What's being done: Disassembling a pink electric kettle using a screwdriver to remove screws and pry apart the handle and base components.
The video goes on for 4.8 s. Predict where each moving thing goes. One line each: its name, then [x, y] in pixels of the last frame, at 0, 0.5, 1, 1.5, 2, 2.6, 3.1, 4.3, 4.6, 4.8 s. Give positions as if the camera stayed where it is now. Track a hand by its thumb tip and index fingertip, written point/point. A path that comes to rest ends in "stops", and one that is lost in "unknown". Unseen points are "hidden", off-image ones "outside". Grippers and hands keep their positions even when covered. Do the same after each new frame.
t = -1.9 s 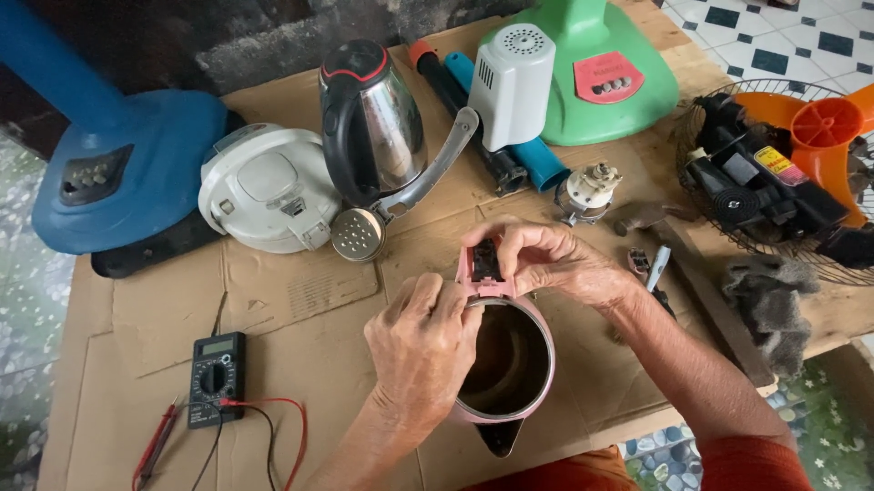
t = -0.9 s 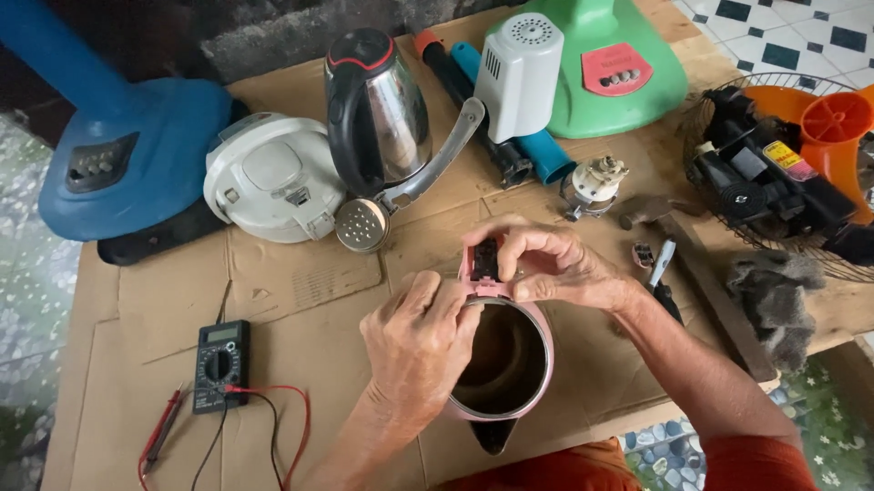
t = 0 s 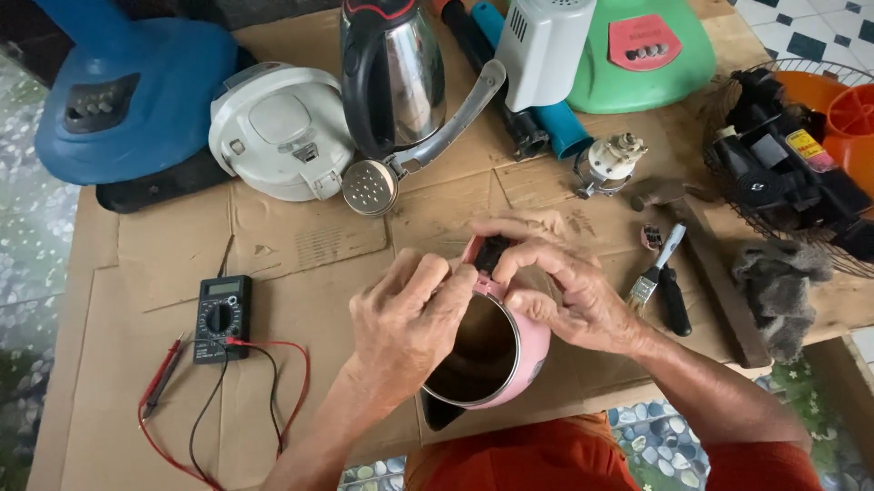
pink electric kettle: [486, 336] [470, 345] [435, 318] [436, 321] [423, 322] [421, 295] [415, 218] [476, 236] [482, 243] [486, 249]
metal-shaft screwdriver: hidden hidden hidden [483, 248] [483, 248] [483, 248] [483, 248] [520, 188] [517, 207] [521, 224]
left hand: [458, 271]/[472, 275] [449, 301]/[446, 308] [418, 301]/[423, 310] [387, 304]/[399, 315] [394, 323]/[411, 334] [419, 295]/[408, 282] [415, 228]/[395, 224] [479, 274]/[483, 252] [481, 286]/[487, 255] [484, 284]/[488, 259]
right hand: [507, 302]/[493, 275] [508, 361]/[468, 258] [463, 375]/[454, 270] [464, 338]/[464, 289] [447, 338]/[460, 286] [407, 284]/[431, 245] [547, 191]/[552, 163] [514, 220]/[496, 171] [523, 238]/[493, 194] [530, 258]/[503, 215]

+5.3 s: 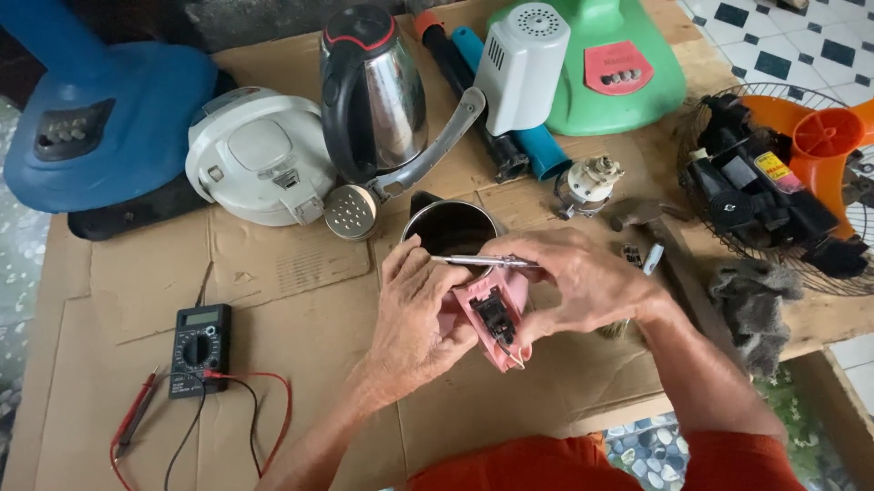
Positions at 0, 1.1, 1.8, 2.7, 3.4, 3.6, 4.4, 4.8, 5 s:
pink electric kettle: [464, 276] [478, 271] stops
metal-shaft screwdriver: [494, 261] [592, 303] [590, 338] [585, 338] [583, 339] [583, 342] [580, 336] stops
left hand: [460, 315]/[466, 288] [488, 315]/[486, 288] [491, 313]/[490, 285] [502, 303]/[490, 286] [493, 312]/[490, 285] [493, 312]/[491, 287] [493, 314]/[488, 288] [483, 316]/[487, 289] [482, 316]/[485, 292]
right hand: [517, 342]/[477, 248] [601, 322]/[593, 301] [595, 357]/[610, 356] [625, 355]/[598, 356] [589, 358]/[597, 356] [591, 358]/[593, 357] [580, 364]/[600, 351] [597, 358]/[598, 354] [598, 348]/[597, 337]

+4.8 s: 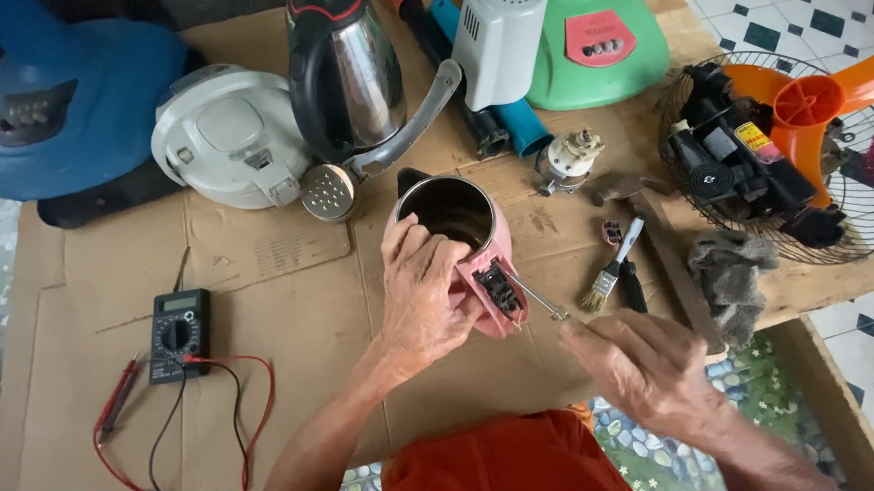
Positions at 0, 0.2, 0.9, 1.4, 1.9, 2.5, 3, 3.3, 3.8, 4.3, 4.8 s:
pink electric kettle: [455, 245] [451, 247] [446, 252] [448, 253] [448, 256] [448, 256] [446, 254] [445, 253] [447, 253] [445, 252] [435, 238]
metal-shaft screwdriver: [557, 312] [555, 307] [549, 303] [552, 305] [555, 316] [556, 313] [568, 296] [558, 297] [568, 286] [565, 274] [542, 256]
left hand: [459, 294]/[460, 267] [458, 295]/[459, 270] [457, 292]/[456, 267] [455, 294]/[456, 267] [454, 302]/[458, 272] [460, 298]/[459, 271] [457, 299]/[457, 276] [457, 302]/[461, 273] [460, 304]/[461, 274] [461, 305]/[460, 276] [460, 274]/[448, 249]
right hand: [571, 333]/[571, 329] [572, 324]/[569, 312] [582, 314]/[562, 309] [566, 322]/[573, 296] [553, 333]/[573, 311] [556, 322]/[581, 314] [579, 308]/[583, 299] [586, 287]/[579, 291] [591, 287]/[580, 298] [582, 266]/[575, 309] [551, 268]/[570, 239]

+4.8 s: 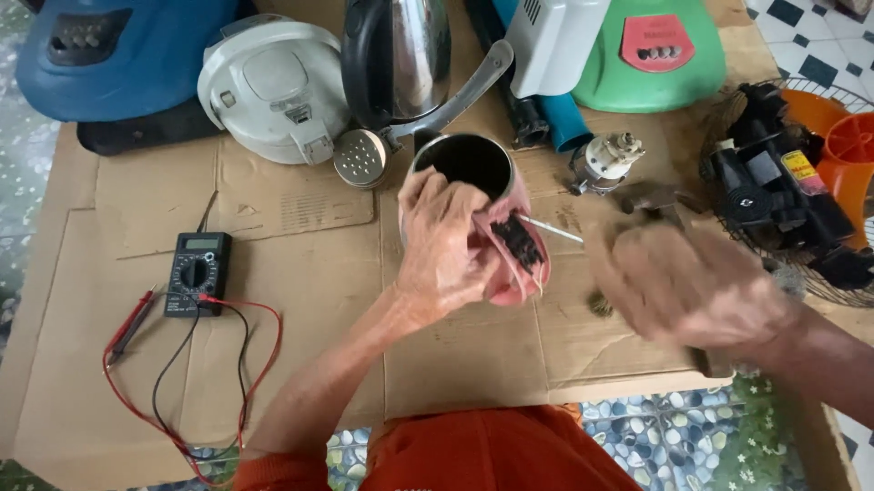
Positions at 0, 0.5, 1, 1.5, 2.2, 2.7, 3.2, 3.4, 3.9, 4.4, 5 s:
pink electric kettle: [470, 207] [471, 189] [475, 195] [470, 193] [467, 196] [465, 194] [462, 192] [464, 196] [460, 203] [454, 209] [461, 210]
metal-shaft screwdriver: [578, 239] [574, 224] [589, 237] [578, 238] [578, 231] [572, 238] [576, 230] [570, 235] [566, 254] [538, 250] [539, 259]
left hand: [488, 248]/[482, 220] [477, 228]/[479, 208] [485, 240]/[487, 214] [482, 241]/[483, 214] [481, 245]/[480, 218] [489, 232]/[484, 211] [488, 236]/[482, 215] [489, 238]/[484, 216] [485, 244]/[474, 223] [480, 250]/[463, 230] [450, 251]/[461, 231]
right hand: [586, 252]/[610, 227] [604, 237]/[593, 209] [596, 237]/[589, 247] [593, 234]/[576, 259] [591, 236]/[597, 247] [582, 229]/[583, 269] [586, 230]/[582, 252] [583, 236]/[580, 255] [578, 267]/[580, 248] [505, 282]/[520, 260] [495, 292]/[508, 263]

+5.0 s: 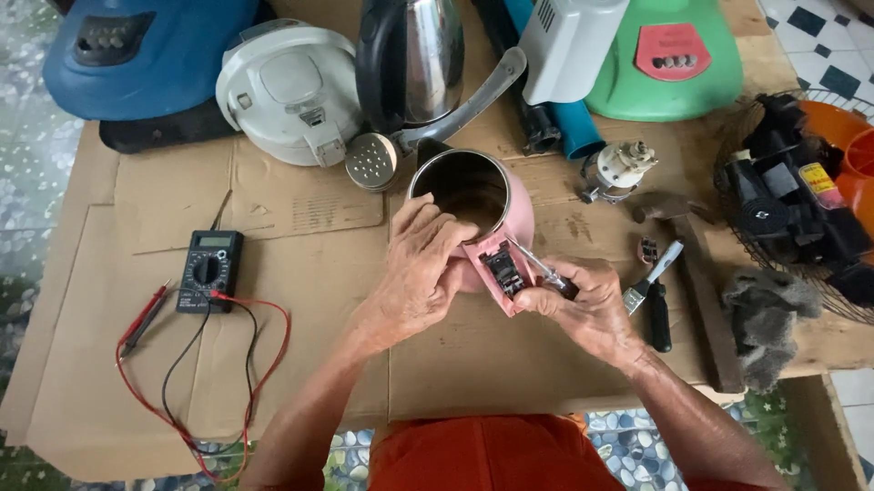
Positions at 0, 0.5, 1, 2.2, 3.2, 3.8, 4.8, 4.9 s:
pink electric kettle: [472, 221] [473, 222] [468, 224] [468, 224] [460, 228] [447, 218] [479, 199] [482, 203]
metal-shaft screwdriver: [549, 273] [550, 279] [561, 298] [543, 269] [532, 273] [537, 255] [568, 276] [568, 276]
left hand: [460, 262]/[472, 243] [457, 261]/[473, 241] [452, 256]/[461, 237] [455, 267]/[465, 248] [448, 285]/[452, 257] [442, 264]/[436, 242] [493, 231]/[488, 206] [495, 234]/[492, 210]
right hand: [504, 304]/[517, 275] [513, 316]/[521, 286] [525, 342]/[527, 309] [500, 303]/[507, 274] [499, 308]/[505, 283] [527, 284]/[526, 259] [597, 251]/[595, 231] [578, 268]/[594, 224]

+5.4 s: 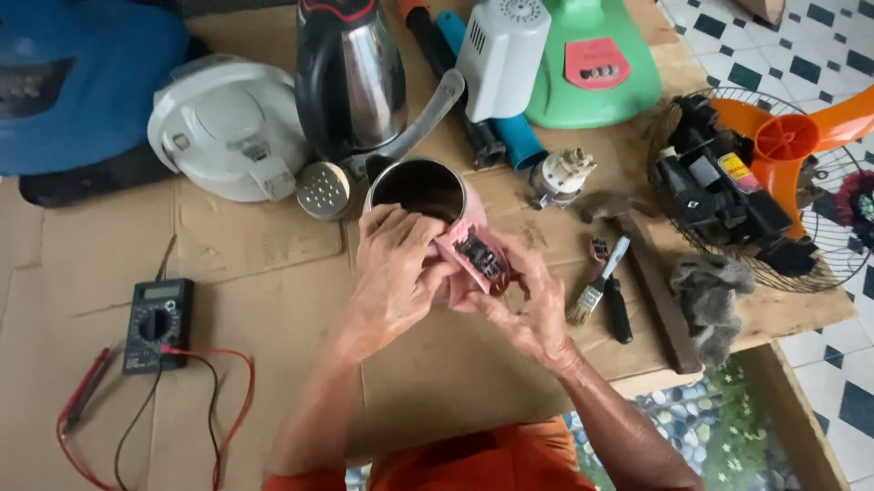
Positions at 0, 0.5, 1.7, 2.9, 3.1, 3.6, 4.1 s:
pink electric kettle: [434, 229] [429, 223] [418, 212] [423, 229] [416, 232] [410, 240] [404, 242]
left hand: [451, 265]/[443, 239] [417, 256]/[434, 231] [414, 242]/[423, 216] [438, 274]/[427, 262] [426, 281]/[425, 269] [418, 290]/[408, 284] [426, 292]/[409, 287]
right hand: [468, 294]/[502, 230] [467, 295]/[479, 233] [465, 271]/[469, 207] [468, 325]/[468, 249] [464, 326]/[462, 253] [452, 337]/[447, 264] [449, 339]/[444, 265]

